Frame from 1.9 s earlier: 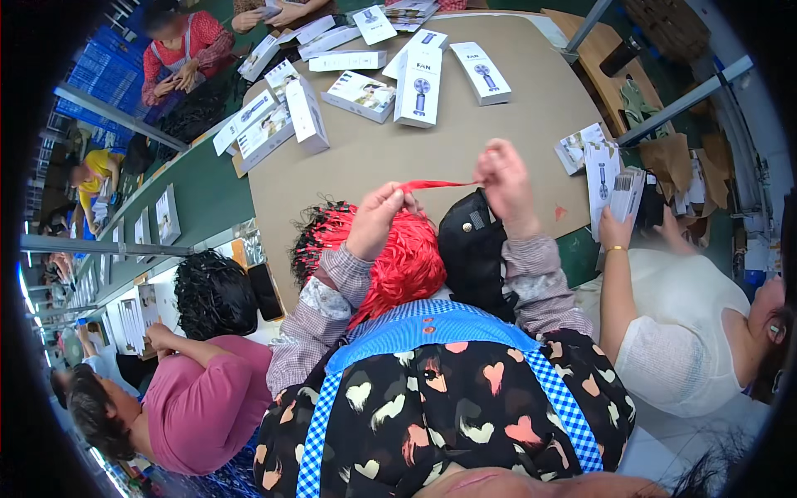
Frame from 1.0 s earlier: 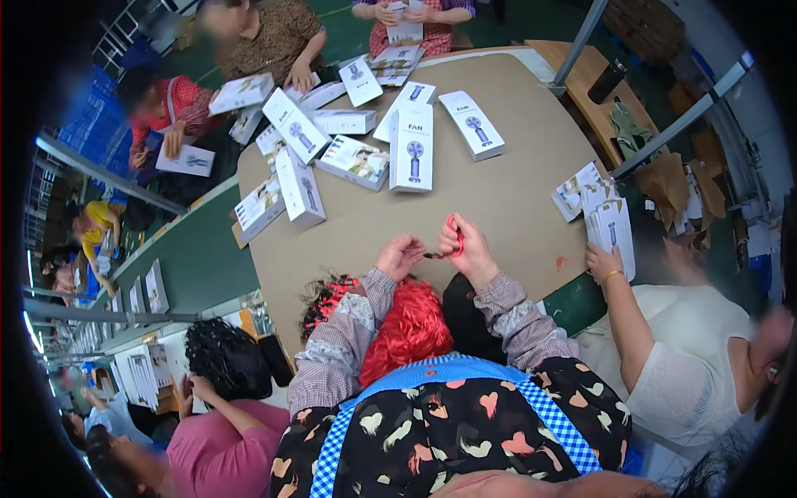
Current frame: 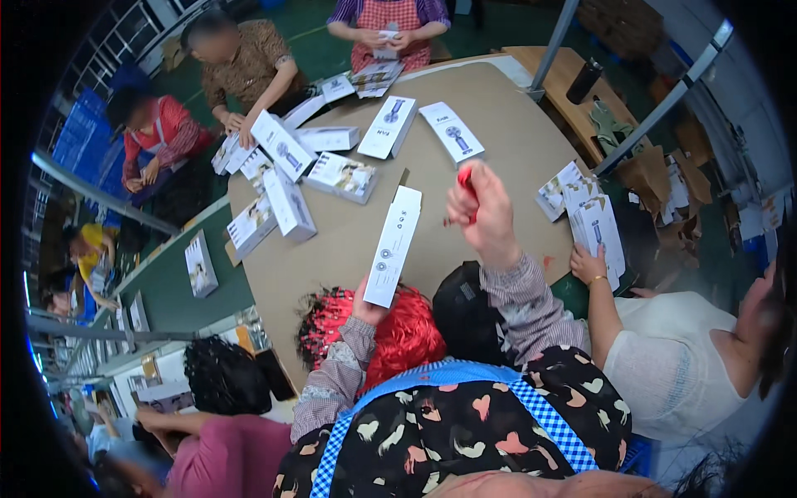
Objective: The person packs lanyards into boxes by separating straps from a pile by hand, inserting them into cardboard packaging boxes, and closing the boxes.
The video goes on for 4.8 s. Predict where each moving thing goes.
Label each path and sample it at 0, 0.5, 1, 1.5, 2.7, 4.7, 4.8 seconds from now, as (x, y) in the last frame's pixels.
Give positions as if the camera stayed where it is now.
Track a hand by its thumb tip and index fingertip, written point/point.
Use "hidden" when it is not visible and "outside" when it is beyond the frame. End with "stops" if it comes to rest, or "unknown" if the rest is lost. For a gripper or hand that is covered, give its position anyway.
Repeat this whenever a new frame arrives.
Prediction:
red lanyard: (466, 189) (396, 248) hidden hidden hidden hidden hidden
white fan box: (392, 245) (394, 295) (382, 294) (266, 290) (152, 300) stops
red lanyard: hidden hidden hidden hidden (388, 291) (406, 287) (405, 288)
left hand: (369, 275)/(386, 269) (393, 309)/(419, 306) (367, 317)/(394, 306) (288, 320)/(295, 309) (281, 302)/(282, 297) (318, 208)/(293, 218) (315, 211)/(293, 221)
right hand: (477, 167)/(466, 181) (401, 228)/(400, 226) (411, 222)/(409, 219) (366, 233)/(363, 226) (396, 304)/(398, 301) (404, 267)/(408, 280) (401, 269)/(405, 282)

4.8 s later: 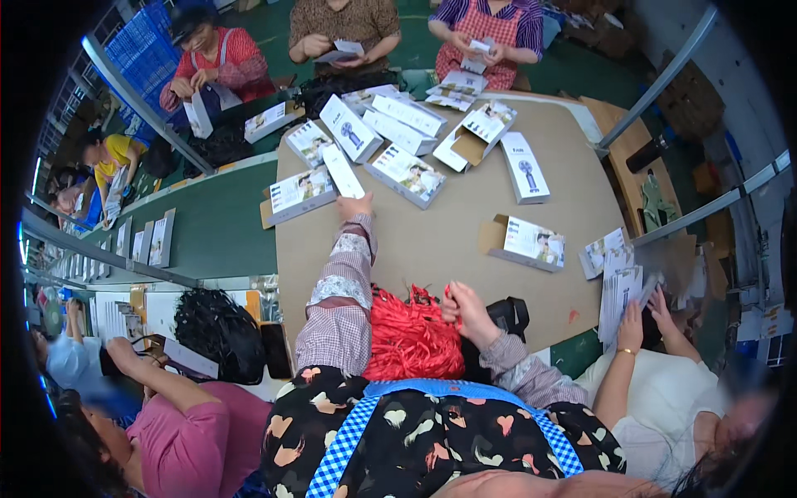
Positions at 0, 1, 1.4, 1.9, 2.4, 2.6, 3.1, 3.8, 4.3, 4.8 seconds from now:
red lanyard: (451, 303) (456, 250) hidden hidden hidden hidden hidden hidden hidden hidden
white fan box: (342, 172) (434, 339) (417, 339) (335, 294) (175, 260) (186, 246) (210, 300) stops
red lanyard: hidden hidden hidden hidden (416, 296) (423, 302) (425, 301) (430, 309) (448, 295) (470, 297)
left hand: (367, 194)/(339, 197) (397, 327)/(426, 326) (401, 333)/(432, 334) (341, 315)/(348, 299) (242, 262)/(250, 257) (238, 255)/(244, 253) (240, 260)/(244, 264) (415, 320)/(412, 282) (441, 303)/(450, 308) (443, 307)/(448, 317)
right hand: (453, 282)/(453, 296) (467, 208)/(456, 214) (441, 244)/(436, 229) (419, 224)/(415, 220) (428, 287)/(425, 285) (434, 309)/(431, 309) (444, 316)/(442, 315) (451, 313)/(452, 310) (455, 315)/(451, 288) (495, 297)/(488, 307)

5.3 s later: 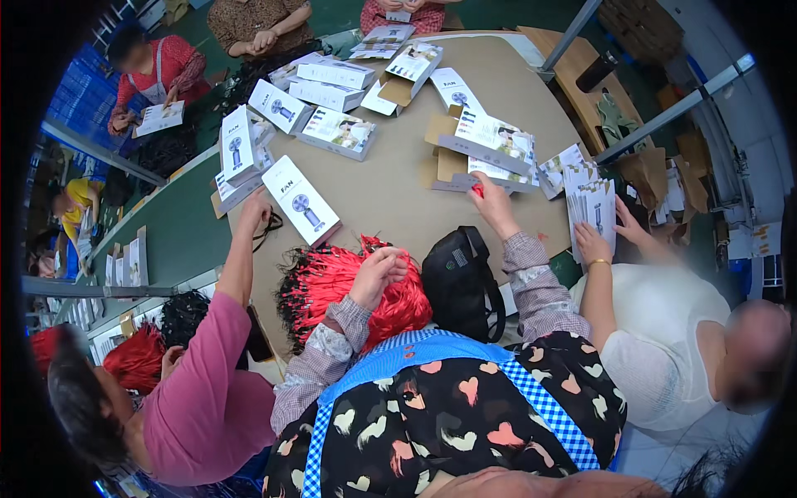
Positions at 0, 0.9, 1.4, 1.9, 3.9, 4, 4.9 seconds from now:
red lanyard: (478, 189) (472, 189) (457, 210) (450, 248) hidden hidden hidden
white fan box: (496, 137) (496, 137) (388, 152) (361, 231) (203, 251) (202, 249) (192, 224)
left hand: (394, 257)/(403, 253) (385, 268)/(388, 264) (388, 257)/(392, 255) (399, 245)/(388, 229) (232, 273)/(226, 270) (229, 271)/(224, 268) (192, 256)/(190, 263)
right hand: (473, 190)/(476, 177) (458, 178)/(459, 181) (433, 187)/(442, 190) (427, 214)/(432, 219) (379, 244)/(377, 241) (379, 248)/(377, 245) (400, 265)/(401, 263)

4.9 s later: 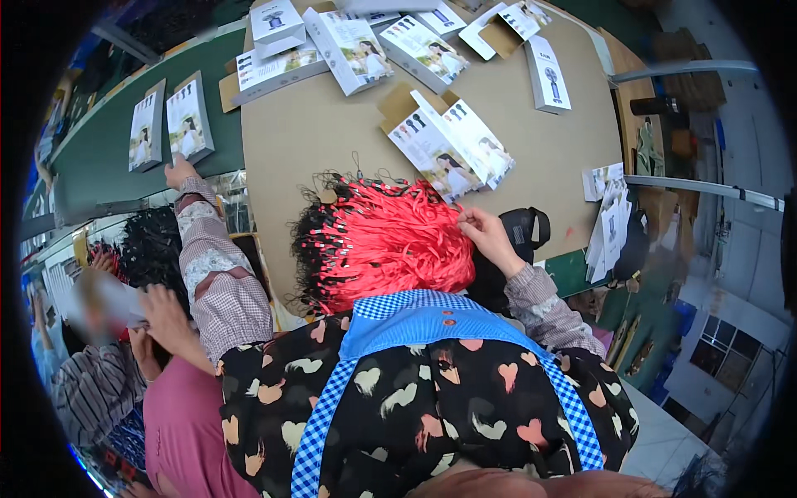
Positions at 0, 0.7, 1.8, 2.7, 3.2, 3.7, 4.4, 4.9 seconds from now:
white fan box: (187, 118) (94, 199) (94, 199) (94, 199) (94, 199) hidden hidden hidden
red lanyard: (458, 214) (452, 216) (475, 244) (464, 162) (495, 192) (599, 180) hidden hidden
white fan box: (430, 152) (430, 152) (430, 152) (433, 157) (508, 193) (531, 281) (431, 231) (183, 133)
left hand: (175, 160)/(169, 168) (344, 206)/(327, 182) (457, 245)/(463, 252) (414, 156)/(412, 151) (448, 210)/(429, 163) (434, 262)/(417, 215) (350, 213)/(332, 190) (194, 162)/(191, 162)
right hand: (458, 226)/(457, 222) (453, 225)/(454, 221) (485, 254)/(481, 251) (455, 161)/(455, 157) (485, 184)/(474, 176) (612, 156)/(596, 154) (515, 154)/(511, 139) (457, 198)/(454, 194)

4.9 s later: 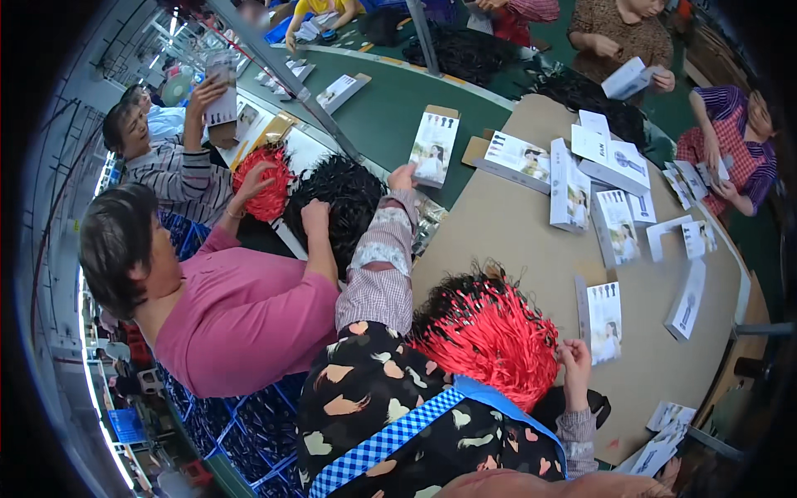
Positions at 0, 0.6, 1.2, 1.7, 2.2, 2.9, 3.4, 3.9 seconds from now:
white fan box: (435, 147) (366, 162) (366, 162) (366, 162) (366, 162) hidden hidden hidden
red lanyard: hidden (554, 353) (523, 361) (598, 411) (552, 370) (616, 323) (590, 346) (653, 361)
white fan box: (601, 320) (601, 320) (601, 320) (601, 320) (601, 320) (594, 307) (578, 321) (567, 377)
left hand: (411, 165)/(407, 162) (428, 196)/(420, 186) (473, 321)/(476, 305) (544, 415)/(552, 413) (555, 354)/(558, 365) (564, 332)/(563, 316) (559, 336)/(558, 326) (531, 379)/(539, 352)
right hand: (564, 347)/(565, 342) (550, 359)/(550, 357) (524, 365)/(524, 364) (635, 415)/(631, 413) (534, 374)/(534, 363) (618, 316)/(616, 319) (587, 342)/(588, 334) (670, 344)/(664, 335)

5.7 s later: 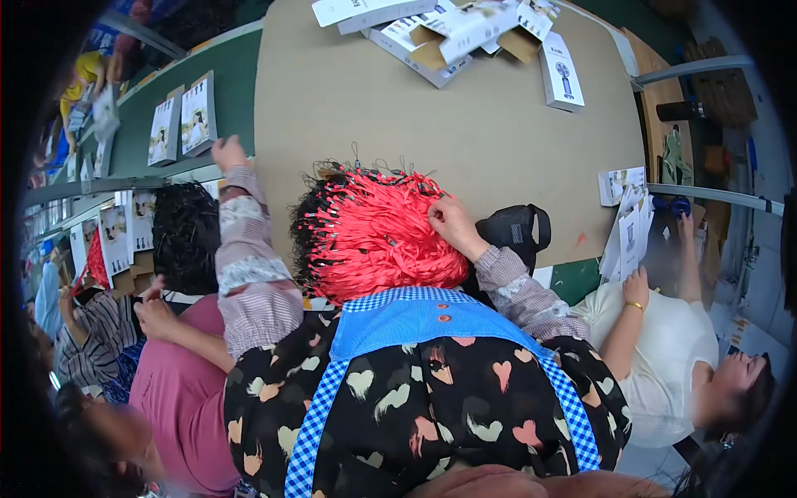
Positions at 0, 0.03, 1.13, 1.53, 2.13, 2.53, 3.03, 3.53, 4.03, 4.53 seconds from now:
red lanyard: (433, 209) (428, 210) (438, 200) (476, 188) (506, 79) (494, 71) (545, 125) (562, 199) (588, 168) (485, 183)
white fan box: (536, 20) (536, 20) (536, 20) (536, 20) (538, 17) (521, 19) (535, 102) (538, 318) (501, 286) (481, 259)
left hand: (214, 150)/(203, 154) (226, 144)/(214, 146) (424, 192)/(436, 202) (446, 194)/(457, 195) (394, 206)/(403, 199) (378, 197)/(386, 188) (389, 197)/(385, 177) (442, 279)/(450, 233) (418, 286)/(416, 247) (410, 267)/(407, 230)
right hand: (427, 220)/(430, 216) (428, 219)/(430, 215) (442, 223)/(436, 218) (486, 157)/(481, 173) (510, 56)/(509, 62) (491, 61)/(491, 62) (541, 128)/(541, 129) (556, 210)/(557, 207) (576, 164)/(563, 172) (526, 165)/(521, 144)

